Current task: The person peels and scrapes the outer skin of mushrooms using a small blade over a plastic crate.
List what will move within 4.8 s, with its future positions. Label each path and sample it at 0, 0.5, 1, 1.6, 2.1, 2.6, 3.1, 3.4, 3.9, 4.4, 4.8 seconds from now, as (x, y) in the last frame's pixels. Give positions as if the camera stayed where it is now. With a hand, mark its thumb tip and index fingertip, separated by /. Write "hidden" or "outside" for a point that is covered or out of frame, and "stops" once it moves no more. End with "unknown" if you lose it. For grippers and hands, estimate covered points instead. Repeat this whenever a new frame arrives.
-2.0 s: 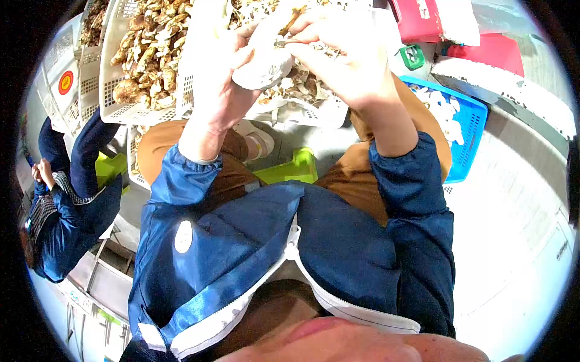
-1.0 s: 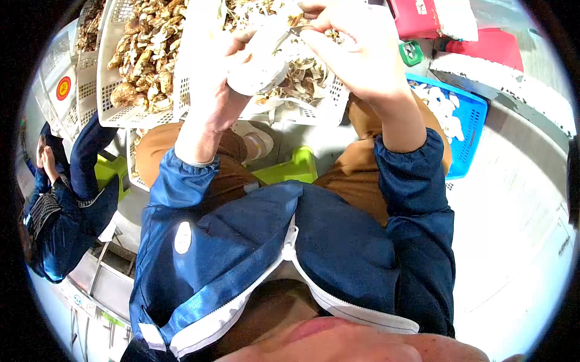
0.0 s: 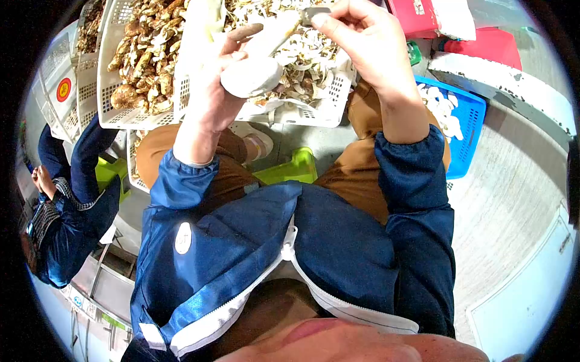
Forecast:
large mushroom with broad white cap: (261, 56) (245, 47) (238, 59) (248, 56) (244, 44) (249, 48) (251, 48) (254, 52) (244, 46) (255, 45) (252, 51)
small metal blade: (314, 15) (312, 8) (264, 75) (269, 60) (273, 48) (269, 52) (267, 48) (263, 54) (257, 62) (278, 41) (271, 49)
left hand: (239, 49)/(262, 29) (215, 47)/(248, 26) (210, 55)/(237, 44) (233, 62)/(236, 69) (191, 41)/(246, 27) (204, 45)/(246, 27) (211, 44)/(248, 27) (208, 42)/(251, 36) (204, 39)/(242, 22) (213, 42)/(252, 24) (207, 39)/(255, 34)
right hand: (318, 27)/(322, 31) (321, 15)/(324, 13) (280, 75)/(280, 69) (297, 57)/(303, 49) (294, 53)/(301, 53) (281, 58)/(283, 52) (278, 47)/(285, 47) (316, 21)/(315, 22) (277, 65)/(285, 68) (284, 46)/(288, 41) (323, 19)/(319, 14)

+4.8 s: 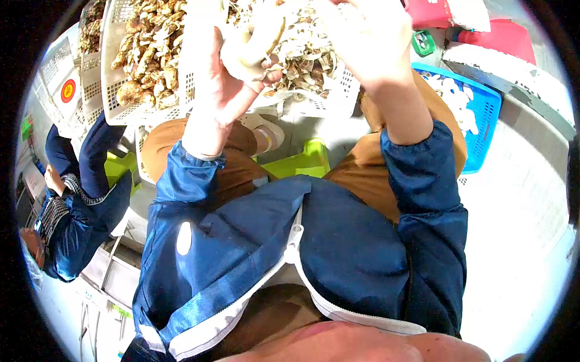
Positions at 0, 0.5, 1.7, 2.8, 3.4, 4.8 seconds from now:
large mushroom with broad white cap: (254, 42) (246, 38) (244, 42) (249, 46) (243, 48) (420, 192)
small metal blade: (272, 39) (262, 50) (266, 44) (274, 37) (288, 24) (465, 156)
left hand: (204, 31)/(256, 23) (212, 28)/(265, 16) (218, 36)/(266, 24) (218, 41)/(264, 31) (220, 37)/(265, 31) (391, 226)/(370, 98)
right hand: (328, 4)/outside (277, 51)/(284, 49) (287, 38)/(287, 33) (289, 42)/(296, 40) (296, 24)/(300, 29) (471, 167)/(468, 150)

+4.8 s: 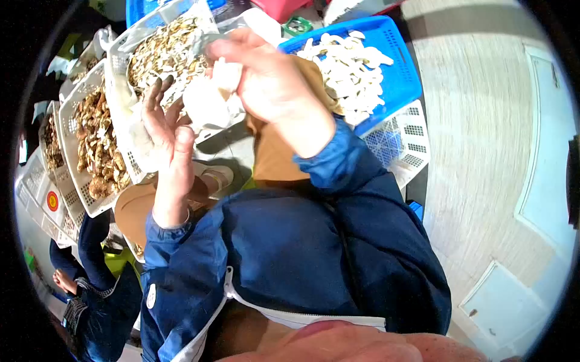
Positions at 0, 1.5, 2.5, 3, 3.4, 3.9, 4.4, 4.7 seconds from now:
small metal blade: (210, 49) (167, 50) (126, 114) (117, 100) (114, 46) (101, 54) (109, 44) (108, 50)
brown mushroom with small cap and curved stem: hidden hidden (124, 174) (65, 177) (98, 98) (115, 89) (126, 86) (139, 82)
left hand: (184, 126)/(155, 81) (172, 243)/(171, 240) (129, 186)/(121, 172) (71, 186)/(69, 165) (106, 106)/(80, 90) (126, 99)/(107, 84) (140, 102)/(125, 78) (144, 97)/(135, 80)
right hand: (222, 48)/(219, 44) (171, 51)/(173, 45) (125, 112)/(130, 111) (118, 101)/(124, 99) (115, 46)/(120, 45) (106, 49)/(105, 53) (112, 36)/(110, 39) (110, 44)/(107, 47)

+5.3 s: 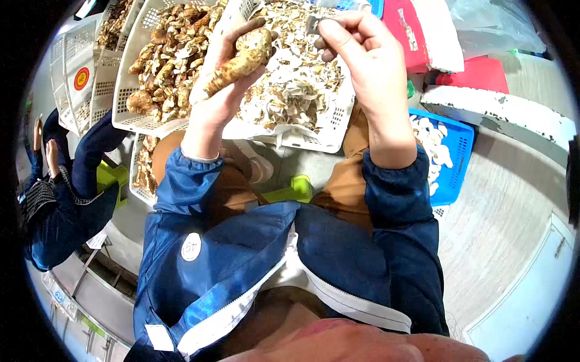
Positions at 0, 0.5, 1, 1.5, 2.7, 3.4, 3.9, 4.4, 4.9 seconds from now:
small metal blade: (314, 25) (277, 53) (281, 53) (287, 51) (298, 56) (336, 41) (294, 68) stops
brown mushroom with small cap and curved stem: (243, 62) (253, 72) (268, 78) (257, 74) (268, 78) (275, 86) (274, 82) stops
left hand: (266, 68)/(255, 23) (271, 70)/(251, 28) (279, 77)/(261, 37) (276, 77)/(262, 36) (282, 81)/(271, 31) (283, 94)/(290, 57) (286, 81)/(285, 55) (286, 80)/(286, 60) (284, 85)/(279, 51)
right hand: (326, 24)/(322, 23) (288, 57)/(294, 54) (291, 59)/(294, 58) (294, 59)/(294, 53) (304, 61)/(306, 59) (335, 47)/(340, 46) (301, 74)/(304, 67) stops

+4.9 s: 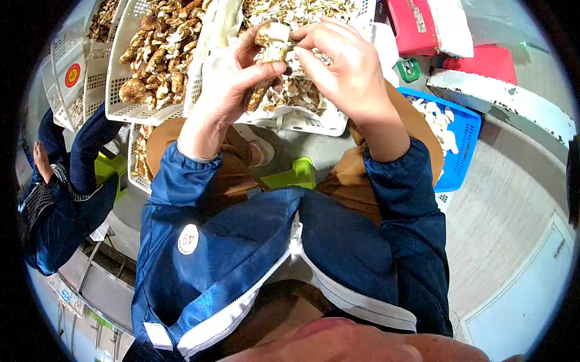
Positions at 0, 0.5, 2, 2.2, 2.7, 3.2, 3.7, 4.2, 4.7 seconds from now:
small metal blade: (293, 45) (313, 33) (290, 44) (295, 40) (295, 42) (295, 43) (298, 42) (336, 24) (303, 50)
left hand: (282, 66)/(277, 29) (274, 72)/(278, 27) (263, 53)/(272, 33) (260, 55)/(268, 37) (262, 56)/(271, 46) (270, 55)/(272, 52) (270, 58)/(277, 39) (257, 68)/(278, 40) (269, 71)/(273, 23)
right hand: (304, 53)/(304, 46) (322, 37)/(322, 32) (301, 47)/(304, 45) (302, 48)/(304, 44) (307, 48)/(306, 46) (308, 46)/(309, 43) (311, 47)/(313, 45) (338, 30)/(344, 26) (314, 56)/(317, 51)

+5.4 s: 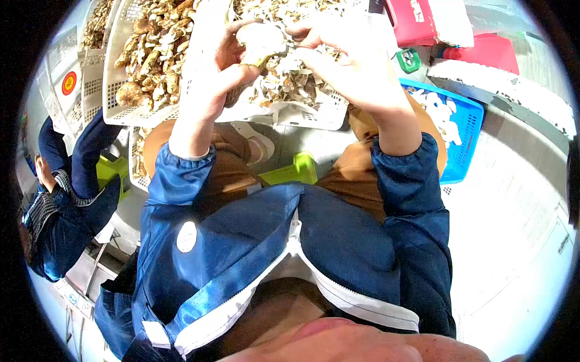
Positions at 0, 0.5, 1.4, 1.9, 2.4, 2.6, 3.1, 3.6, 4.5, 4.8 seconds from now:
small metal blade: (292, 48) (294, 47) (276, 44) (281, 37) (324, 18) (288, 42) (277, 45) (278, 43) (281, 42) (328, 17)
brown mushroom with small cap and curved stem: (255, 58) (259, 60) (267, 66) (268, 66) (257, 71) (257, 67) (265, 66) (265, 66) (264, 67) (257, 71)
left hand: (251, 70)/(258, 22) (256, 77)/(262, 27) (249, 47)/(267, 36) (251, 52)/(265, 40) (236, 53)/(269, 39) (237, 50)/(269, 38) (250, 50)/(272, 42) (247, 51)/(271, 41) (247, 52)/(269, 47) (241, 55)/(268, 43)
right hand: (304, 55)/(309, 47) (308, 53)/(309, 51) (282, 48)/(291, 45) (292, 43)/(294, 38) (330, 21)/(331, 21) (294, 45)/(299, 40) (284, 53)/(287, 47) (284, 53)/(286, 45) (291, 48)/(289, 41) (336, 24)/(337, 25)

